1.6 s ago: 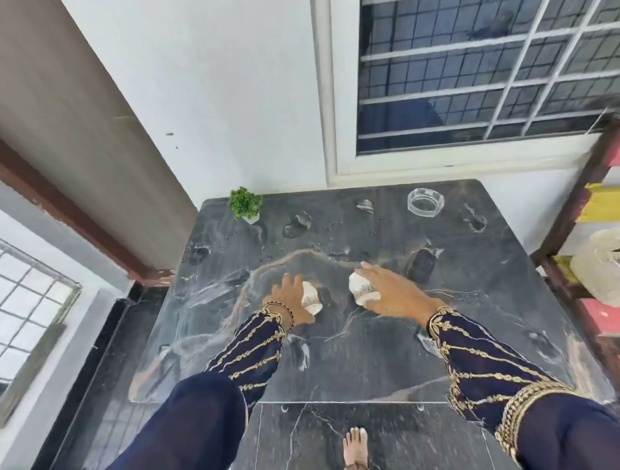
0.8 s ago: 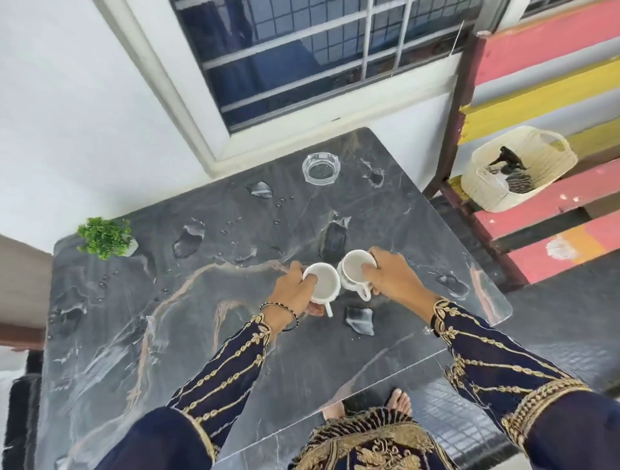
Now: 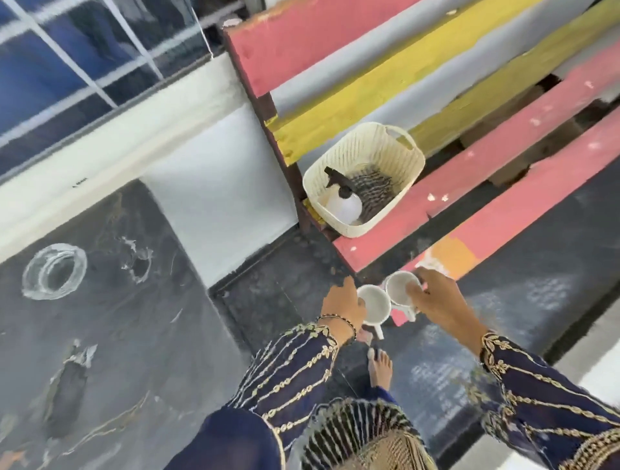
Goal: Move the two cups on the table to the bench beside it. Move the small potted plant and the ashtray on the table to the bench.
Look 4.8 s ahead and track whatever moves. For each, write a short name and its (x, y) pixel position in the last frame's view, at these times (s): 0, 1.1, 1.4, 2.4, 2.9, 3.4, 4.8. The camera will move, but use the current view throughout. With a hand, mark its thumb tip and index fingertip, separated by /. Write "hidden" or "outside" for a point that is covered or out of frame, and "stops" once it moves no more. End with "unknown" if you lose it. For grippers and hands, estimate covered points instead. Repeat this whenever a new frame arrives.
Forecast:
white cup: (373, 306) (396, 284) stops
white cup: (401, 290) (424, 274) (429, 270) stops
small potted plant: outside outside outside outside outside outside (433, 195)
clear glass ashtray: (54, 271) (54, 271) (54, 271) (54, 271) (49, 270) (70, 315) (476, 237)
left hand: (356, 298)/(348, 287) (370, 267)/(351, 261) (228, 286)/(228, 285) outside outside outside (438, 191)/(443, 182)
right hand: (411, 286)/(410, 282) (398, 261)/(401, 254) (248, 284)/(251, 282) (23, 310)/(35, 281) (23, 304)/(40, 255) (38, 362)/(67, 295) (458, 246)/(483, 218)

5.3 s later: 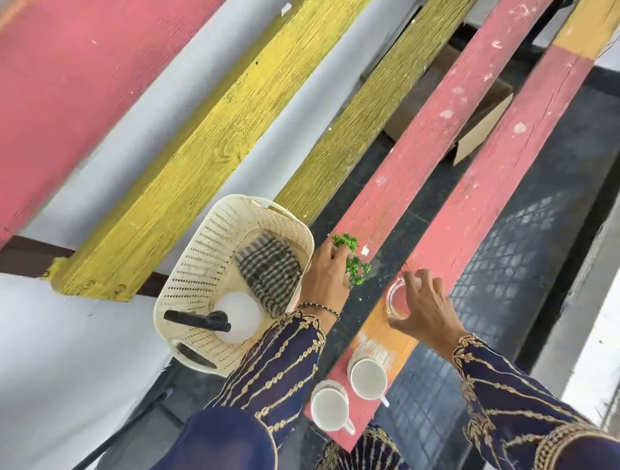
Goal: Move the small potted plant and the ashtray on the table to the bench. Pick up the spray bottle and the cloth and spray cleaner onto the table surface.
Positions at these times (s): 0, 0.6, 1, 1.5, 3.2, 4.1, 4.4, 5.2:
white spray bottle with black nozzle: (231, 318) (231, 318) (230, 319) (229, 321) outside outside outside outside
checkered cloth: (268, 271) (268, 271) (268, 271) (268, 271) outside hidden hidden hidden
left hand: (343, 274)/(350, 255) (344, 290)/(343, 263) (237, 301)/(237, 280) (168, 301)/(181, 300) outside unknown
right hand: (384, 322)/(406, 273) (352, 293)/(361, 258) (274, 299)/(272, 267) (219, 326)/(217, 313) unknown

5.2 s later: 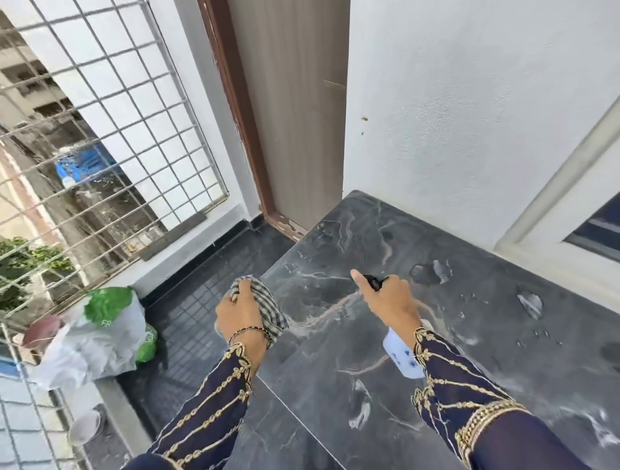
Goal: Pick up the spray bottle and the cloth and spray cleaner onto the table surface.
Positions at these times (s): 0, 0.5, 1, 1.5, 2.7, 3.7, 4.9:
white spray bottle with black nozzle: (399, 337) (346, 387) (395, 456) outside (531, 350) outside outside
checkered cloth: (262, 308) (182, 321) (241, 329) (318, 342) (432, 304) (444, 384) outside
left hand: (245, 278)/(249, 295) (171, 290)/(176, 298) (236, 288)/(232, 294) (319, 301)/(309, 308) (419, 273)/(417, 284) (438, 330)/(425, 335) outside
right hand: (354, 269)/(373, 305) (290, 314)/(318, 346) (350, 357)/(367, 387) (418, 394)/(429, 437) (528, 268)/(518, 306) outside/(600, 427) outside

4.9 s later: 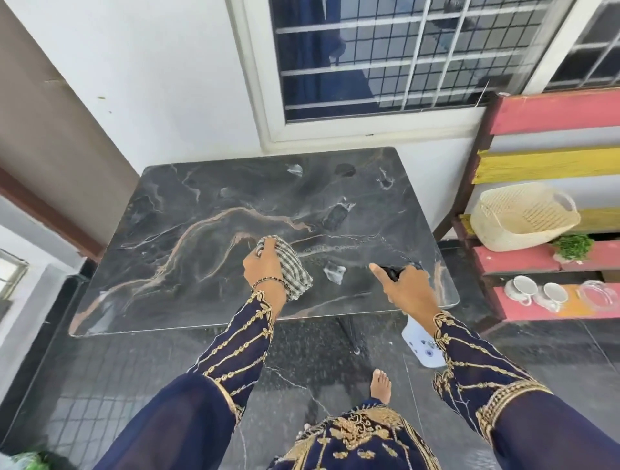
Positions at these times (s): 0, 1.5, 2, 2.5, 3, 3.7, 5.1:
white spray bottle with black nozzle: (418, 328) (434, 171) (451, 193) (486, 283) (526, 329) (543, 231) (519, 186)
checkered cloth: (289, 266) (365, 192) (368, 192) (373, 240) (386, 252) (476, 202) (476, 198)
left hand: (274, 237)/(272, 250) (355, 166)/(347, 183) (356, 171)/(355, 181) (363, 213)/(358, 221) (380, 222)/(374, 235) (464, 181)/(471, 188) (468, 181)/(459, 188)
right hand: (373, 262)/(388, 295) (405, 133)/(408, 160) (413, 157)/(415, 180) (438, 231)/(448, 262) (471, 262)/(475, 291) (521, 205)/(524, 215) (501, 184)/(500, 188)

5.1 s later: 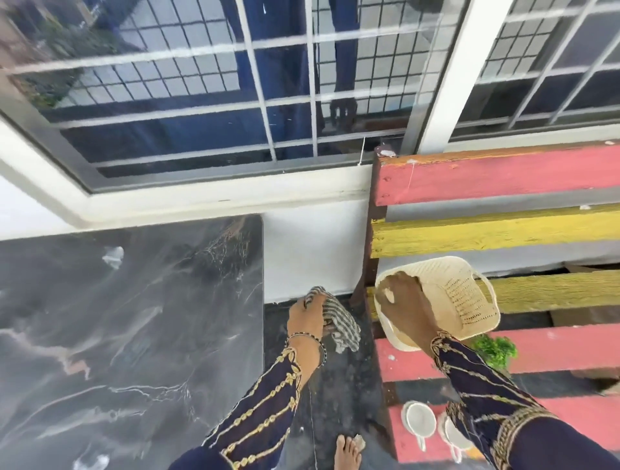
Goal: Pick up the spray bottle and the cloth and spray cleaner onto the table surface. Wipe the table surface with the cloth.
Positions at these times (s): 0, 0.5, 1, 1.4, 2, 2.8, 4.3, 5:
white spray bottle with black nozzle: (395, 305) (392, 358) (392, 358) hidden hidden hidden hidden hidden
checkered cloth: (336, 320) (125, 440) outside outside outside outside outside outside
left hand: (324, 296)/(319, 298) (128, 422)/(133, 404) outside outside outside outside outside outside
right hand: (378, 291)/(380, 295) (114, 439)/(142, 425) outside outside outside outside outside outside

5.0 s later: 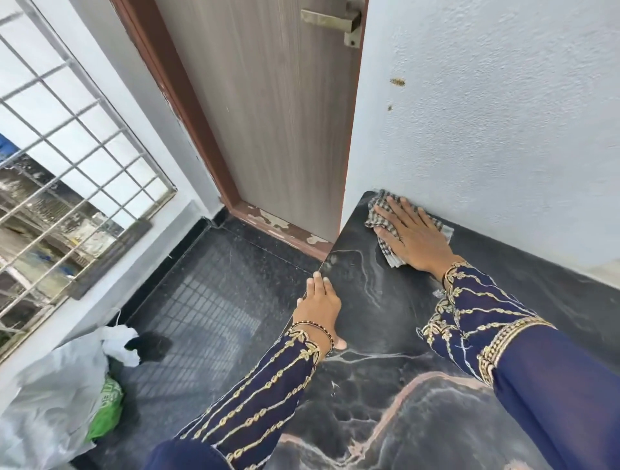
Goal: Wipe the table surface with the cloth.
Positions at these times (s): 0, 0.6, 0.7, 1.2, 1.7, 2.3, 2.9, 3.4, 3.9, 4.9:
checkered cloth: (405, 229) (404, 308) (390, 346) outside outside (453, 269) (518, 283) outside outside (539, 315)
left hand: (343, 341)/(324, 272) (343, 343)/(321, 287) (326, 350)/(315, 309) outside/(305, 442) (364, 418)/(368, 387) (441, 357)/(401, 276) (435, 360)/(400, 278) (403, 432)/(405, 408) outside (532, 418)/(488, 320)
right hand: (382, 230)/(379, 206) (374, 317)/(372, 283) (360, 359)/(356, 319) outside outside/(361, 436) (429, 274)/(425, 244) (483, 286)/(484, 253) outside/(419, 438) outside (518, 320)/(505, 288)

